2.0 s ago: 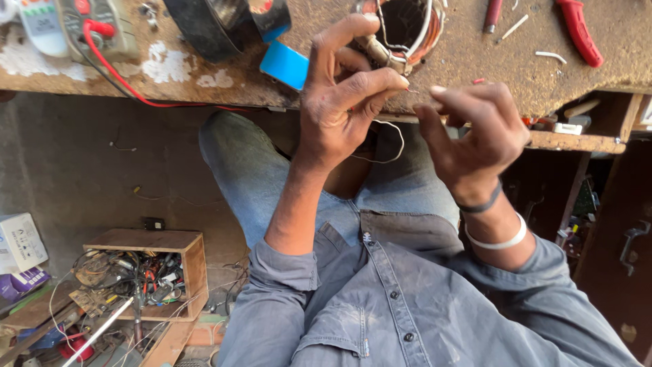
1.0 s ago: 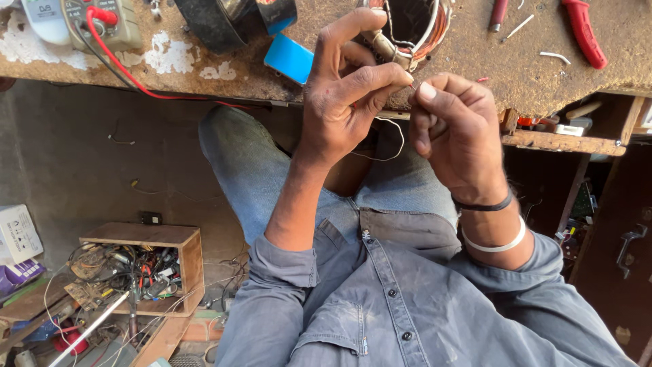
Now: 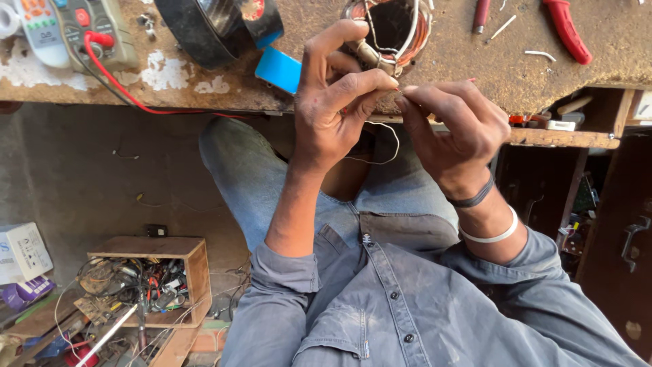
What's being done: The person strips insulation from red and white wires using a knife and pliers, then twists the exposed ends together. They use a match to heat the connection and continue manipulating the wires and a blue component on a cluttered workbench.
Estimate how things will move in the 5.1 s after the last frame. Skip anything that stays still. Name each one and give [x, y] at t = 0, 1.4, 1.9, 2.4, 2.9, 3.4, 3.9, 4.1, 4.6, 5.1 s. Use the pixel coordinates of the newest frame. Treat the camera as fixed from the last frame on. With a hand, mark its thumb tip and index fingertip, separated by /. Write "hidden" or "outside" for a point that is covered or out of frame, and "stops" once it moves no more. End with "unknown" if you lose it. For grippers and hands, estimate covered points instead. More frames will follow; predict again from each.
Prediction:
red wire: hidden hidden hidden [387, 91] [384, 103] [373, 104] [383, 176] [386, 183] [450, 163] [413, 182]
white wire: [397, 143] [393, 153] [399, 144] [406, 146] [399, 138] [396, 143] [377, 128] [374, 129] [455, 162] [424, 173]
left hand: [396, 90]/[393, 77] [397, 90]/[394, 76] [396, 90]/[394, 76] [380, 102]/[360, 75] [381, 146]/[388, 137] [367, 141]/[378, 131] [382, 155]/[395, 144] [381, 152]/[393, 143] [369, 139]/[383, 129] [379, 159]/[337, 117]
right hand: [405, 95]/[418, 90] [407, 90]/[399, 105] [399, 86]/[410, 84] [420, 74]/[414, 94] [430, 71]/[415, 75] [405, 78]/[412, 73] [406, 163]/[407, 130] [387, 209]/[381, 197] [581, 187]/[575, 186] [527, 172]/[521, 165]

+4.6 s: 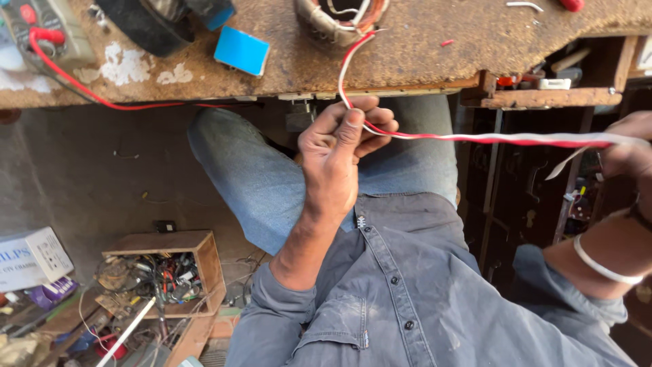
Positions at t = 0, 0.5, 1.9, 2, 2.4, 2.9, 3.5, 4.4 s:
red wire: [448, 138] [406, 160] [372, 181] [378, 182] [440, 201] [360, 111] [348, 135] [367, 118]
white wire: [453, 136] [418, 150] [424, 104] stops
left hand: [355, 116]/[372, 104] [362, 137]/[316, 94] [317, 192]/[311, 182] [331, 199]/[325, 190] [405, 226]/[420, 227] [409, 169]/[389, 137] [388, 163]/[380, 157] [415, 163]/[407, 160]
right hand: [595, 155]/[589, 155] [531, 143]/[525, 135] [517, 144]/[514, 138] [568, 118]/[565, 120] outside/[631, 77] [410, 140]/[405, 133] [403, 157]/[401, 150] [427, 156]/[440, 135]

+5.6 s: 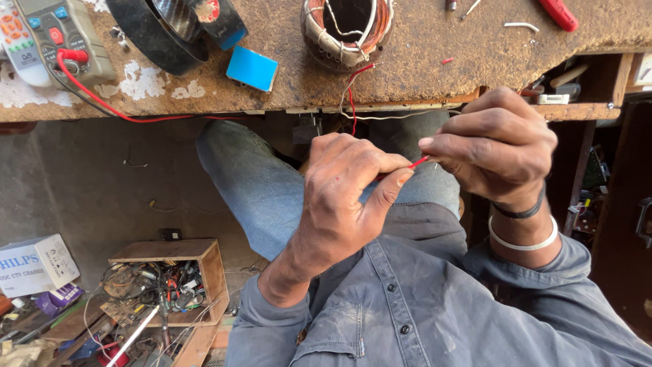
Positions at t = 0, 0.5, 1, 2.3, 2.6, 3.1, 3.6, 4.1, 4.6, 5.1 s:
red wire: [354, 124] [348, 117] [359, 80] [355, 96] [355, 100] [355, 101] [357, 102] [353, 110] [357, 101] [356, 104]
left hand: [414, 174]/[402, 170] [387, 145]/[376, 142] [355, 91]/[351, 83] outside outside outside outside outside outside outside
right hand: [421, 148]/[425, 139] outside [427, 4]/outside outside outside outside outside outside outside outside

